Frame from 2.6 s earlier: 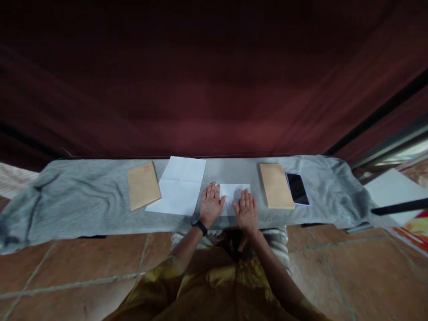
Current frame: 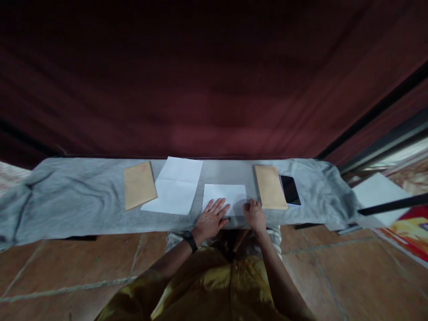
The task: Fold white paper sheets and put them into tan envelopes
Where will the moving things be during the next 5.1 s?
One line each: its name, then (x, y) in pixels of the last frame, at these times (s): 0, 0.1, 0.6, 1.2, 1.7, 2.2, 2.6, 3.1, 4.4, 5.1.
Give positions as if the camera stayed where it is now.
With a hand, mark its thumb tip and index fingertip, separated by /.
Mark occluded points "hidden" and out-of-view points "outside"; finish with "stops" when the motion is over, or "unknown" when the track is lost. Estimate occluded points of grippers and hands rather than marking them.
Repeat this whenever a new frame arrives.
left hand: (228, 221)/(230, 208) (228, 221)/(230, 207) (229, 206)/(228, 191) (218, 199)/(217, 198) (205, 209)/(207, 199) (225, 211)/(226, 198) (226, 206)/(226, 195) (220, 199)/(217, 188) stops
right hand: (247, 205)/(247, 201) (246, 205)/(246, 203) (242, 197)/(238, 198) (242, 205)/(240, 206) (246, 205)/(246, 198) (236, 202)/(237, 193) (231, 204)/(232, 194) (231, 203)/(232, 193) (241, 200)/(247, 191) (236, 215)/(241, 203)

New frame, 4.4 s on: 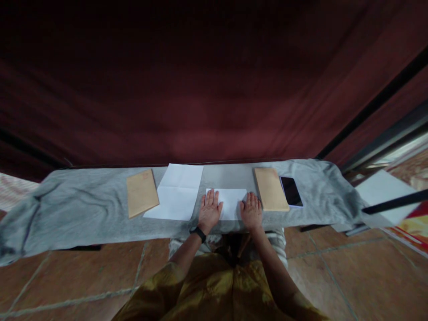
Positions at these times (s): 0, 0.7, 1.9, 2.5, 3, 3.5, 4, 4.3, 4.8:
left hand: (221, 204)/(218, 192) (220, 205)/(215, 193) (231, 217)/(224, 203) (222, 203)/(216, 192) (219, 204)/(218, 192) (221, 203)/(217, 192) (224, 200)/(221, 190) (216, 202)/(210, 191) (216, 203)/(209, 192)
right hand: (242, 203)/(248, 193) (237, 219)/(242, 206) (238, 220)/(243, 206) (238, 220)/(243, 206) (223, 202)/(223, 193) (232, 199)/(234, 190) (232, 199)/(235, 190) (232, 199)/(237, 189) (224, 218)/(225, 206)

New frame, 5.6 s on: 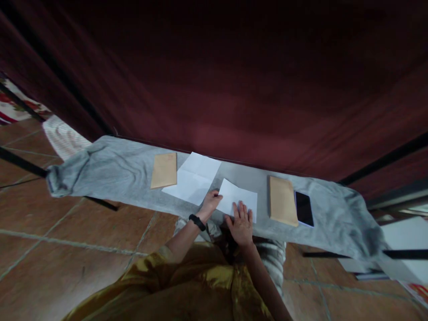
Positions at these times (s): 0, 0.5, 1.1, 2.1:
folded white paper sheet: (237, 200) (243, 182) (236, 200) (234, 200)
left hand: (224, 196)/(223, 198) (224, 190)/(222, 190) (218, 203)/(218, 188) (230, 204)/(229, 193)
right hand: (229, 216)/(234, 204) (248, 195)/(243, 191) (253, 213)/(259, 205) (240, 214)/(245, 203)

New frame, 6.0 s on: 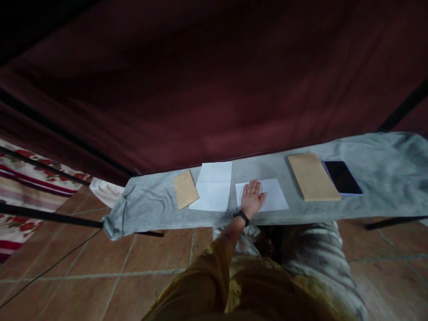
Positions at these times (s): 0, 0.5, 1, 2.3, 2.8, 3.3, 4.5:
left hand: (267, 195)/(262, 184) (268, 195)/(262, 184) (269, 206)/(266, 193) (253, 196)/(248, 186) (253, 197)/(250, 186) (256, 197)/(251, 187) (260, 198)/(254, 187)

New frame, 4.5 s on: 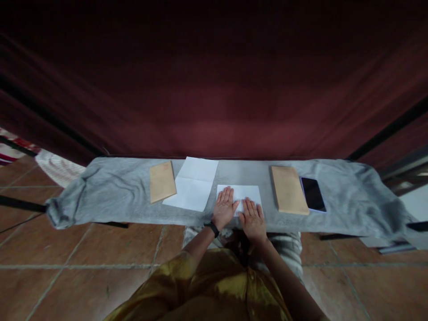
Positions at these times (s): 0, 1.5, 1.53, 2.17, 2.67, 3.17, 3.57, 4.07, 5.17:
left hand: (238, 202)/(233, 190) (234, 217)/(240, 208) (233, 216)/(240, 208) (222, 214)/(232, 204) (220, 213)/(229, 207) (226, 201)/(223, 187) (225, 202)/(221, 185) (225, 203)/(225, 191) (232, 202)/(232, 191)
right hand: (241, 214)/(243, 201) (258, 214)/(258, 216) (257, 216)/(257, 217) (237, 217)/(240, 221) (254, 222)/(254, 219) (255, 204)/(254, 204) (254, 205)/(253, 207) (251, 205)/(251, 198) (235, 201)/(236, 191)

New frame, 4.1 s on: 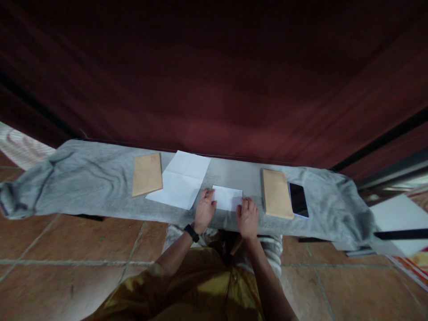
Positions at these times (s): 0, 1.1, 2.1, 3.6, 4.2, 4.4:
left hand: (213, 203)/(215, 191) (220, 202)/(221, 190) (234, 206)/(230, 194) (242, 213)/(242, 201) (222, 202)/(220, 190) (221, 202)/(219, 190)
right hand: (240, 207)/(240, 200) (224, 202)/(226, 191) (236, 204)/(240, 193) (236, 217)/(237, 202) (233, 214)/(238, 202) (230, 208)/(232, 197)

